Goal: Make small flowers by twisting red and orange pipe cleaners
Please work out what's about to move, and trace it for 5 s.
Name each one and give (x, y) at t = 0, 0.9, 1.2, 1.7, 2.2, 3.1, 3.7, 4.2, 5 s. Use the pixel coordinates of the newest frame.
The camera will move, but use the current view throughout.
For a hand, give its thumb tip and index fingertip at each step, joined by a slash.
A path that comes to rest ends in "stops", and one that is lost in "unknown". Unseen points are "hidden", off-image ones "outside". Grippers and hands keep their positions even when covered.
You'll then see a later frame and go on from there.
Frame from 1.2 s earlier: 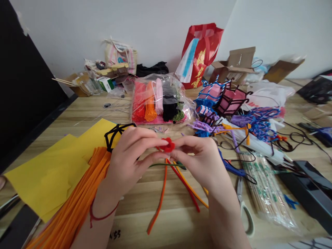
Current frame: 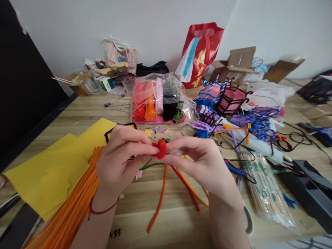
red pipe cleaner flower: (161, 149) (165, 152) (168, 156) (165, 158) (162, 148) (161, 143) (163, 136) (160, 136) (165, 142)
left hand: (155, 148)/(159, 152) (152, 154)/(164, 155) (155, 158)/(165, 157) (161, 159)/(165, 160) (161, 153)/(161, 151) (158, 144)/(158, 149) (161, 142)/(160, 142) (158, 137)/(155, 142) (165, 148)/(165, 147)
right hand: (159, 156)/(160, 158) (156, 164)/(167, 160) (158, 164)/(168, 163) (164, 156)/(159, 161) (165, 152)/(164, 152) (166, 146)/(163, 150) (168, 140)/(164, 146) (166, 139)/(160, 147) (168, 144)/(165, 149)

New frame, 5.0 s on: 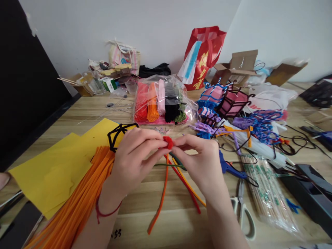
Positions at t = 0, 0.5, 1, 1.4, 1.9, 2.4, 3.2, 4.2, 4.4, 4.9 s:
red pipe cleaner flower: (168, 142) (163, 135) (158, 134) (162, 140) (164, 152) (174, 171) (163, 166) (184, 188) (185, 187) (178, 190)
green pipe cleaner stem with pink and orange flowers: (157, 165) (157, 165) (157, 165) (157, 165) (157, 165) (157, 165) (147, 167) (165, 194) (168, 191) (182, 206)
left hand: (168, 148)/(168, 147) (162, 141)/(163, 138) (155, 138)/(156, 138) (157, 145)/(159, 145) (153, 153)/(160, 155) (137, 153)/(151, 151) (142, 172)/(139, 165) (156, 206)/(152, 207) (166, 208)/(157, 198) (168, 206)/(165, 182)
right hand: (171, 145)/(168, 149) (166, 143)/(166, 142) (159, 143)/(161, 140) (162, 147)/(159, 151) (158, 160)/(157, 154) (171, 165)/(172, 178) (160, 166)/(157, 164) (180, 194)/(177, 193) (183, 196)/(181, 193) (188, 194)/(178, 194)

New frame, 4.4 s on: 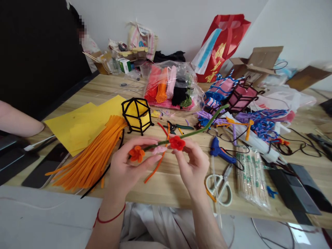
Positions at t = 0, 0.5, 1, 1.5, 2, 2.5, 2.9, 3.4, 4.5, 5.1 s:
red pipe cleaner flower: (177, 143) (171, 143) (166, 145) (164, 149) (157, 145) (160, 148) (166, 156) (161, 155) (171, 156) (171, 159)
green pipe cleaner stem with pink and orange flowers: (163, 142) (172, 154) (171, 151) (166, 149) (161, 150) (162, 151) (166, 154) (164, 150) (171, 150) (172, 152)
left hand: (159, 154)/(154, 143) (161, 150)/(162, 135) (166, 147)/(165, 143) (168, 149)/(161, 147) unknown
right hand: (174, 150)/(173, 147) (178, 147)/(170, 144) (177, 148)/(170, 134) (174, 144)/(167, 137) (173, 145)/(187, 151) (171, 143)/(183, 138) (164, 142)/(165, 148) (166, 151)/(166, 152) (173, 157)/(180, 161) (176, 159)/(178, 165)

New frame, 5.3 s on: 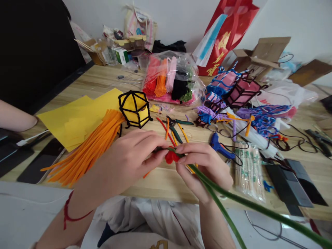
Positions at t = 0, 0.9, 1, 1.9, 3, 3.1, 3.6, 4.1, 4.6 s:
red pipe cleaner flower: (172, 157) (173, 164) (171, 165) (167, 162) (167, 156) (166, 155) (171, 156) (169, 155) (171, 142)
green pipe cleaner stem with pink and orange flowers: (173, 150) (176, 158) (174, 160) (172, 155) (171, 150) (171, 150) (172, 148) (171, 148) (171, 138)
left hand: (164, 149)/(167, 151) (160, 154)/(169, 159) (161, 154)/(170, 157) (156, 152)/(168, 158) (166, 150)/(165, 153) (167, 152)/(165, 155) (165, 142)/(166, 150) (161, 142)/(163, 149) (164, 137)/(167, 142)
right hand: (177, 158)/(177, 166) (178, 170)/(178, 178) (176, 169)/(177, 175) (172, 155)/(181, 156) (190, 162)/(188, 162) (192, 158)/(189, 155) (196, 162)/(178, 154) (185, 150)/(173, 150) (165, 134)/(178, 147)

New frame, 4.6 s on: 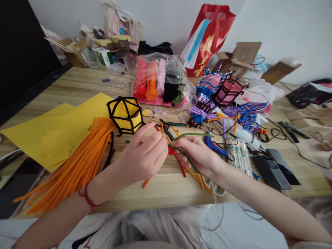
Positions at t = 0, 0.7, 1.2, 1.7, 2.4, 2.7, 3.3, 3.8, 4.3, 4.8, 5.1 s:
red pipe cleaner flower: (171, 150) (162, 160) (162, 160) (162, 153) (161, 162) (159, 157) (161, 158) (159, 156) (160, 158) stops
green pipe cleaner stem with pink and orange flowers: (171, 145) (163, 153) (163, 152) (164, 145) (162, 155) (162, 149) (165, 150) (164, 152) (164, 151) (161, 152) (161, 154)
left hand: (163, 146)/(167, 150) (157, 147)/(156, 156) (156, 149)/(155, 156) (155, 144)/(155, 148) (157, 150)/(154, 158) (152, 148)/(153, 150) (159, 156)/(156, 159) (160, 155)/(153, 161) (158, 159)/(154, 161) (153, 150)/(151, 157) (148, 157)/(154, 158)
right hand: (164, 142)/(178, 154) (182, 159)/(165, 155) (173, 156)/(165, 154) (160, 148)/(168, 153) (170, 161)/(164, 157) (164, 146)/(166, 152) (178, 148)/(178, 150) (171, 155)/(164, 158) (164, 152)/(169, 161) (162, 148)/(172, 157) (166, 152)/(172, 156)

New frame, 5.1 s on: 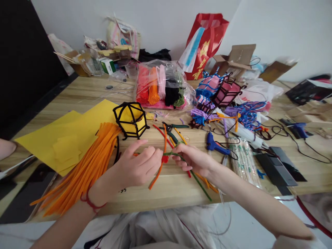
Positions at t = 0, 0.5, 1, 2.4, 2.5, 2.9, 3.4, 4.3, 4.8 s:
red pipe cleaner flower: (164, 159) (154, 161) (144, 157) (134, 150) (130, 147) stops
green pipe cleaner stem with pink and orange flowers: (166, 154) (158, 158) (147, 153) (138, 149) stops
yellow-orange pipe cleaner: (182, 138) (182, 138) (182, 138) (182, 138) (182, 138) (182, 138) (191, 156) (188, 163) (154, 180)
red pipe cleaner: (171, 146) (171, 146) (174, 149) (172, 150) (172, 150) (169, 148) (172, 157) stops
orange pipe cleaner: (164, 151) (164, 151) (164, 151) (164, 151) (164, 151) (154, 157) (154, 155) (148, 162) (148, 162)
left hand: (155, 156)/(160, 158) (143, 160)/(153, 161) (145, 160)/(146, 154) (128, 161)/(127, 156) (124, 160)/(123, 154) (144, 170)/(147, 167) (146, 172)/(151, 169) (161, 127)/(157, 115) (158, 130)/(155, 126)
right hand: (172, 152)/(177, 156) (177, 159)/(178, 162) (188, 160)/(184, 164) (173, 178)/(169, 173) (174, 177)/(169, 172) (175, 170)/(172, 161) (191, 158)/(190, 153) (205, 164)/(193, 168) (175, 155)/(165, 163)

